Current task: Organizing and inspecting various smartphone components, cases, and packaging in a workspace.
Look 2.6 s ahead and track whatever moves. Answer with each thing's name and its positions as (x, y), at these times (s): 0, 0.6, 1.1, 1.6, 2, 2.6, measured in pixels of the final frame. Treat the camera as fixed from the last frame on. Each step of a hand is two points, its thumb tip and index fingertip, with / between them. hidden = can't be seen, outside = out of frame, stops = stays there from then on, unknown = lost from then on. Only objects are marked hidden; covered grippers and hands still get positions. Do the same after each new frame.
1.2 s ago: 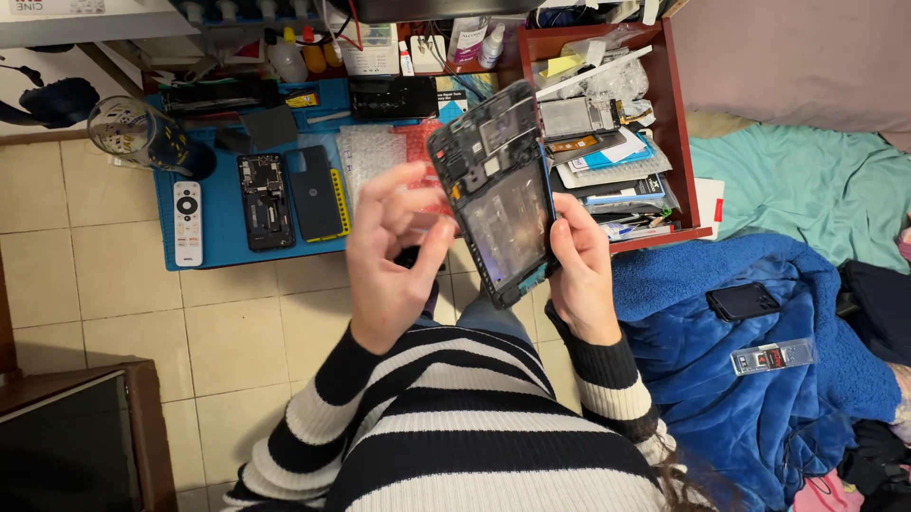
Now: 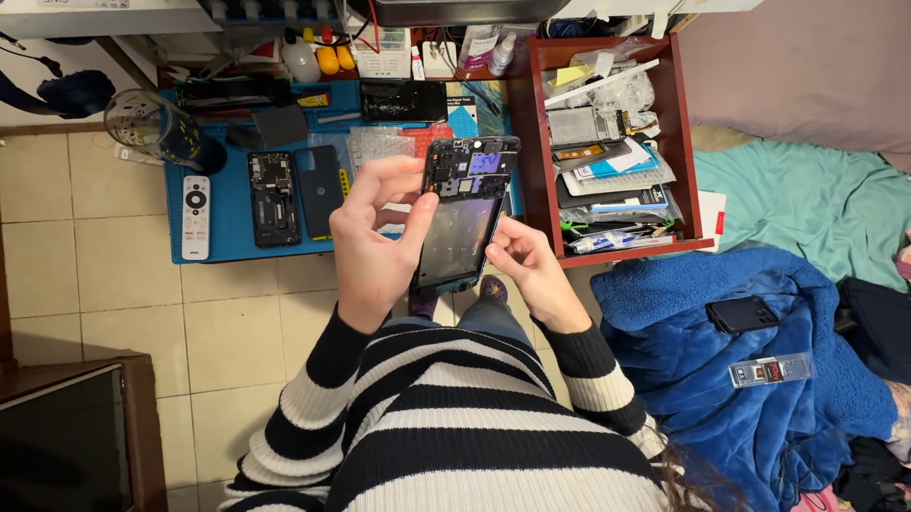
black smartphone midframe: (463, 216) (488, 209) (443, 231) (298, 231) (294, 182) (321, 209)
left hand: (433, 197)/(418, 167) (451, 229)/(443, 201) (414, 258)/(401, 233) (199, 232)/(194, 211) (98, 197)/(101, 180) (274, 249)/(265, 240)
right hand: (483, 247)/(470, 224) (487, 241)/(468, 228) (458, 259)/(435, 246) (367, 267)/(353, 252) (333, 220)/(335, 216) (345, 223)/(343, 216)

